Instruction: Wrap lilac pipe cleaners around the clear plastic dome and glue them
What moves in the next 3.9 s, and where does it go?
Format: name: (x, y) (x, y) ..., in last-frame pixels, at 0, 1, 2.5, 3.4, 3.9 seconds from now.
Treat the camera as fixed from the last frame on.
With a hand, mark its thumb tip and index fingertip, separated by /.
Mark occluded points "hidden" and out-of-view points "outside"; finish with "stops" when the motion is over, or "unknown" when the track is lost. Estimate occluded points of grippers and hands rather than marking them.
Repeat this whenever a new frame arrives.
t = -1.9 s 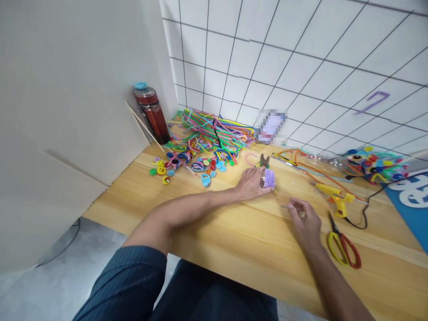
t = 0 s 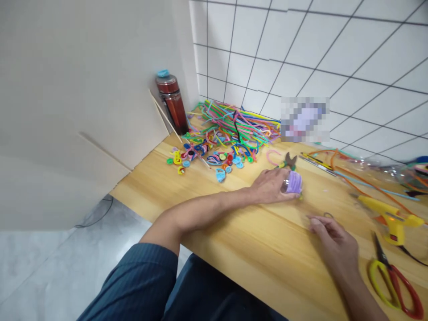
left hand: (300, 196)/(293, 172) (295, 198)/(293, 171) (290, 196)/(291, 172) (290, 194)/(292, 172) (293, 197)/(294, 173)
right hand: (310, 218)/(309, 220) (310, 218)/(305, 218) (306, 219)/(301, 221) (385, 177)/(377, 177) (319, 149)/(308, 149)

